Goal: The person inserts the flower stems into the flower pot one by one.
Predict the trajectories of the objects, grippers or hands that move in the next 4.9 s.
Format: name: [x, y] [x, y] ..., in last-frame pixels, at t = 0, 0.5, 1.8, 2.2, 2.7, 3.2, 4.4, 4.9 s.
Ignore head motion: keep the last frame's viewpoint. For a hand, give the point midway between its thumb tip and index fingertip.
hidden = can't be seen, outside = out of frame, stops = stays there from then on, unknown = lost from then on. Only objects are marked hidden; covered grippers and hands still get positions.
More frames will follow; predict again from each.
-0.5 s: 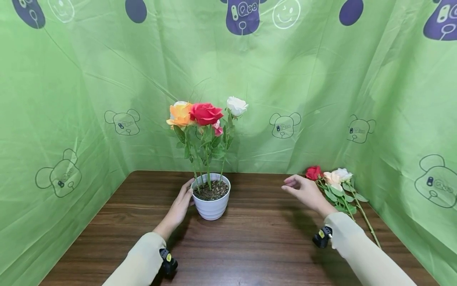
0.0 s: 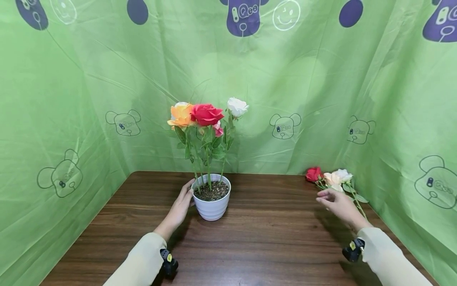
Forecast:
red rose with stem: [321, 184] [321, 184] [325, 197] [322, 194] [318, 186] [317, 173] [284, 148] [259, 138]
right hand: [318, 199] [343, 212] [340, 220] [334, 216] [327, 209] [317, 201] [279, 180] [252, 172]

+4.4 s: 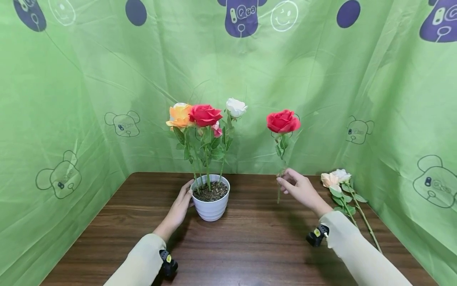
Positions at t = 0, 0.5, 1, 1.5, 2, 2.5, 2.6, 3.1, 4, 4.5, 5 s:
red rose with stem: [281, 148] [257, 138] [236, 132] [213, 143] [204, 148] [201, 149] [198, 152] [199, 154] stops
right hand: [278, 180] [251, 172] [229, 169] [211, 176] [203, 178] [202, 180] [202, 181] [202, 184] [202, 189] stops

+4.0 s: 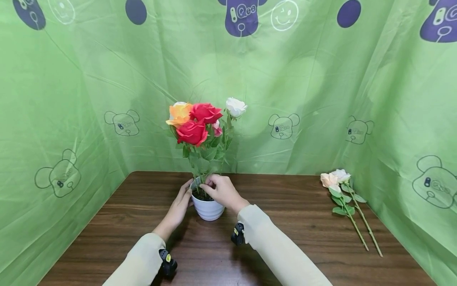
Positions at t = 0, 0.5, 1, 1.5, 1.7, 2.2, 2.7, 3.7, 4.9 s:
right hand: [202, 188] [203, 189] [202, 189] [200, 188] [200, 187] [204, 186] [219, 185] [277, 195] [354, 215]

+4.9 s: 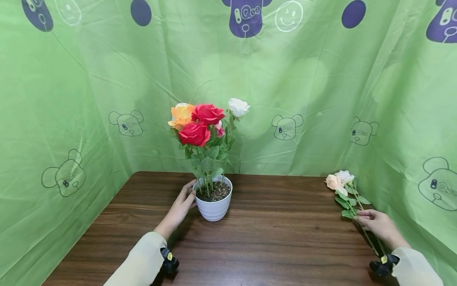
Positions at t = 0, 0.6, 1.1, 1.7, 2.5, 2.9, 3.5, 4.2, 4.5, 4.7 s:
peach rose with stem: [351, 208] [349, 209] [346, 205] [332, 183] [303, 162] [278, 152] [248, 137] [227, 140] [226, 144] [225, 146]
right hand: [359, 217] [359, 226] [354, 219] [338, 207] [301, 191] [276, 183] [245, 168] [223, 168] [221, 169] [221, 170]

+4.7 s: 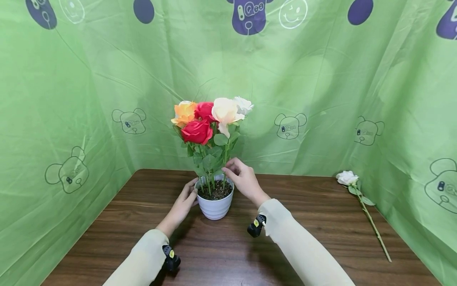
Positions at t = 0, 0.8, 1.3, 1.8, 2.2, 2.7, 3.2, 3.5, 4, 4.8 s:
peach rose with stem: [226, 145] [223, 152] [224, 153] [224, 155] [225, 154] stops
right hand: [222, 169] [221, 178] [221, 181] [222, 182] [222, 182] [221, 183] [221, 180] [221, 181] [220, 182] [229, 181]

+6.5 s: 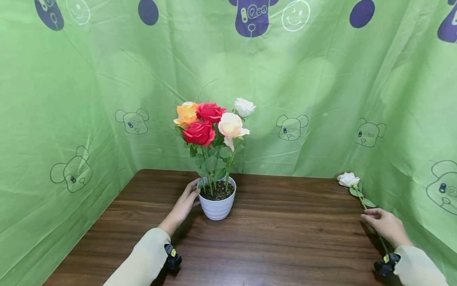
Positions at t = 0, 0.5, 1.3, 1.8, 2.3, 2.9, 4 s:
pinkish-white rose with stem: [365, 208] [364, 203] [362, 195] [351, 176] [331, 156] [295, 135] [225, 134]

